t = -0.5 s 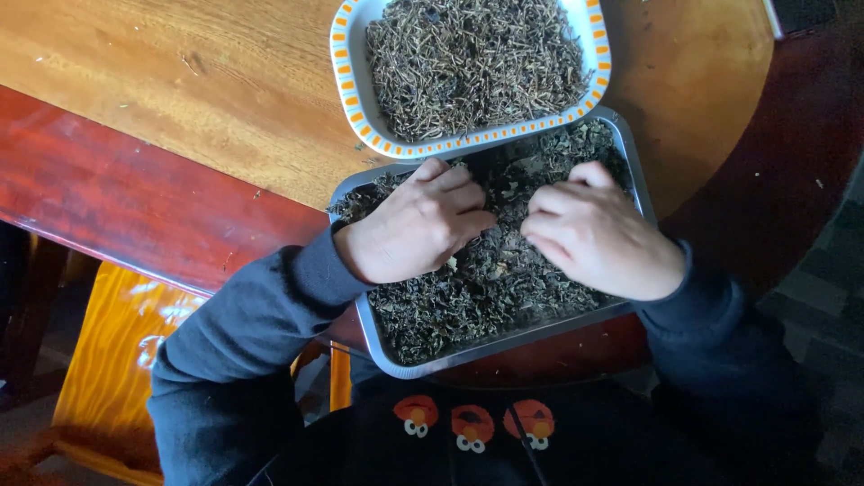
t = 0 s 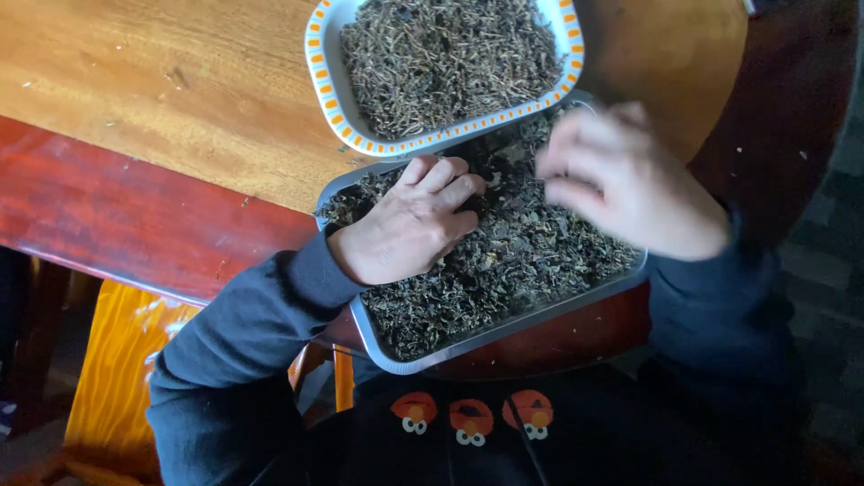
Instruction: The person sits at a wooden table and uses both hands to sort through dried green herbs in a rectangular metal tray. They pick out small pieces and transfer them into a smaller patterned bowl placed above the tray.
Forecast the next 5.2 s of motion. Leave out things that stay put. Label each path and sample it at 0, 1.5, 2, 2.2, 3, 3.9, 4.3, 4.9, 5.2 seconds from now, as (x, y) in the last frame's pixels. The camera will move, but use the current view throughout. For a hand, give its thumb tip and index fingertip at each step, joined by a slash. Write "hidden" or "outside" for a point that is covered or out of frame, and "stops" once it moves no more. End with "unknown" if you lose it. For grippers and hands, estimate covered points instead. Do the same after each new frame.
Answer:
left hand: (465, 224)/(457, 227) (475, 239)/(491, 198) (472, 236)/(490, 206) (462, 239)/(489, 204) (472, 232)/(496, 197) (417, 124)/(439, 103) (458, 172)/(466, 159) (464, 245)/(484, 213) (464, 247)/(479, 224)
right hand: (546, 193)/(548, 175) (481, 231)/(476, 228) (483, 239)/(476, 230) (485, 243)/(483, 237) (490, 235)/(487, 227) (510, 255)/(502, 234) (534, 226)/(526, 175) (514, 220)/(513, 178) (511, 224)/(506, 184)

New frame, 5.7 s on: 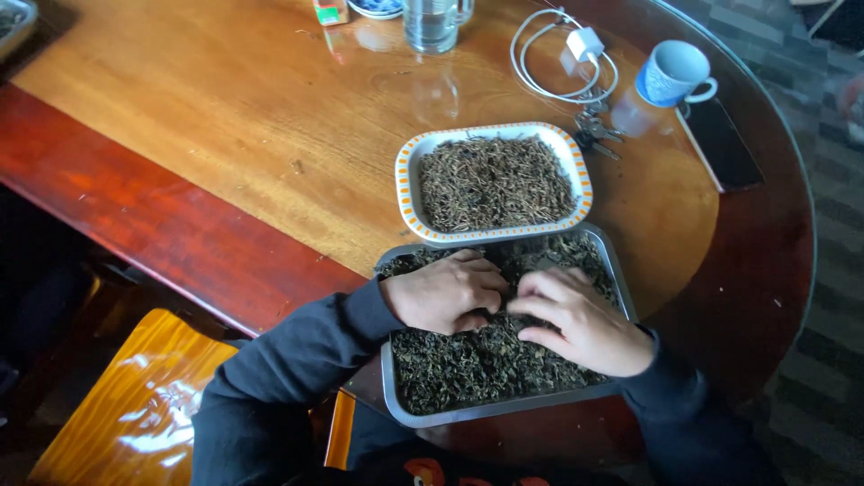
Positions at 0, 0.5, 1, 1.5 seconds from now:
right hand: (518, 330)/(515, 306) (519, 368)/(515, 278) (524, 316)/(513, 303) (529, 368)/(517, 316)

